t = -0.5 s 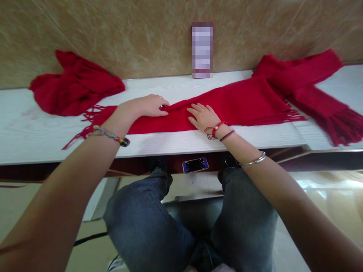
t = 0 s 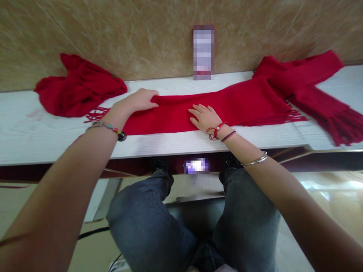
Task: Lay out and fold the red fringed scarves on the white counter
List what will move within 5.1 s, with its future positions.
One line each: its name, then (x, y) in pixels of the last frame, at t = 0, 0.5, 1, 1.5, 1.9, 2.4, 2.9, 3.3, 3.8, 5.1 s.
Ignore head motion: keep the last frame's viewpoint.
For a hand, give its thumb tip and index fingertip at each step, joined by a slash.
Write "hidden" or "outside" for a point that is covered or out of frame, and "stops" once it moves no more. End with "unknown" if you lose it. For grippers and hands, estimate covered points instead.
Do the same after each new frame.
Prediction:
left hand: (158, 106)/(159, 101) (151, 102)/(143, 104) (129, 103)/(126, 99) (103, 109)/(92, 110) (130, 113)/(130, 106) (116, 130)/(113, 115) (112, 126)/(109, 111) (77, 132)/(75, 123) unknown

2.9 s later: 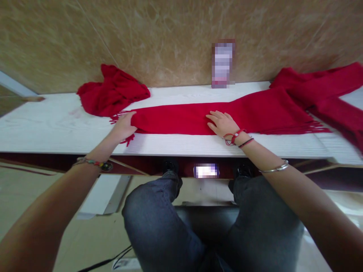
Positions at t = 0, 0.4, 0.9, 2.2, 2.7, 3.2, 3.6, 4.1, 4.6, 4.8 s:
left hand: (136, 125)/(134, 112) (107, 129)/(106, 121) unknown

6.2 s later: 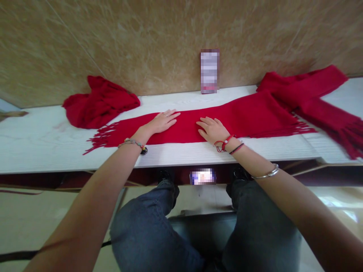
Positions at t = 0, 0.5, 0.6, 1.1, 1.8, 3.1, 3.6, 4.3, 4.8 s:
left hand: (175, 120)/(179, 114) (180, 125)/(180, 117) (178, 124)/(173, 115) (174, 122)/(164, 117) (164, 119)/(157, 118) (186, 123)/(188, 115) (170, 116)/(165, 110) (181, 121)/(180, 114) (181, 121)/(180, 114)
right hand: (200, 130)/(196, 123) (200, 130)/(197, 123) (199, 130)/(197, 123) (200, 130)/(196, 123) (200, 130)/(197, 123) (200, 130)/(197, 123) (200, 130)/(197, 123) (197, 129)/(193, 121) (190, 132)/(187, 123)

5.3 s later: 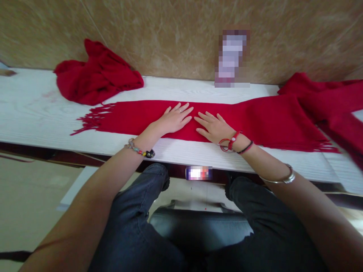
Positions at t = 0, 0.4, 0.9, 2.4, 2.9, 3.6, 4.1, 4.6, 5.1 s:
left hand: (190, 117)/(192, 107) (187, 110)/(184, 100) (187, 112)/(184, 104) (195, 119)/(194, 109) (191, 115)/(187, 104) (190, 114)/(187, 103) unknown
right hand: (197, 129)/(194, 118) (201, 110)/(200, 95) (209, 111)/(215, 102) (203, 119)/(202, 102) (208, 115)/(209, 104) (213, 115)/(219, 105) (237, 117)/(240, 108) (205, 131)/(203, 116) (219, 134)/(215, 122)

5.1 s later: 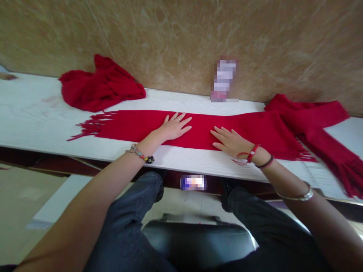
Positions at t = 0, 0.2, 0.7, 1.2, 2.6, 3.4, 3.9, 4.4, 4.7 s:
red fringed scarf: (199, 131) (199, 131) (207, 133) (203, 131) (276, 127) (261, 132) (258, 129) (254, 133) (240, 132)
left hand: (190, 127)/(191, 118) (196, 132)/(200, 124) (198, 138)/(204, 130) (199, 121)/(202, 117) (279, 101)/(282, 102) (241, 146)/(248, 132) (234, 140)/(244, 135) (239, 151)/(239, 137) (223, 143)/(222, 130)
right hand: (214, 143)/(211, 132) (242, 142)/(235, 134) (246, 149)/(241, 152) (213, 147)/(210, 151) (311, 139)/(299, 138) (284, 144)/(268, 137) (286, 143)/(273, 135) (273, 130)/(268, 118) (252, 123)/(250, 116)

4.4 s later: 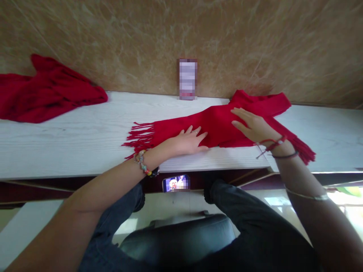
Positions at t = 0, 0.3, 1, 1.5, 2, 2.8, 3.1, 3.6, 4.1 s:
red fringed scarf: (212, 127) (204, 128) stops
left hand: (205, 145)/(206, 132) (191, 140)/(191, 128) (163, 120)/(163, 113) (160, 114)/(164, 122) (160, 128)/(166, 124) (152, 119)/(159, 119) (152, 113)/(159, 110) (159, 122)/(163, 115) (158, 131)/(162, 112)
right hand: (230, 123)/(226, 112) (217, 118)/(216, 112) (180, 132)/(176, 123) (175, 150)/(169, 144) (174, 149)/(169, 143) (177, 147)/(171, 147) (177, 148)/(171, 148) (177, 147)/(174, 151) (177, 147)/(170, 148)

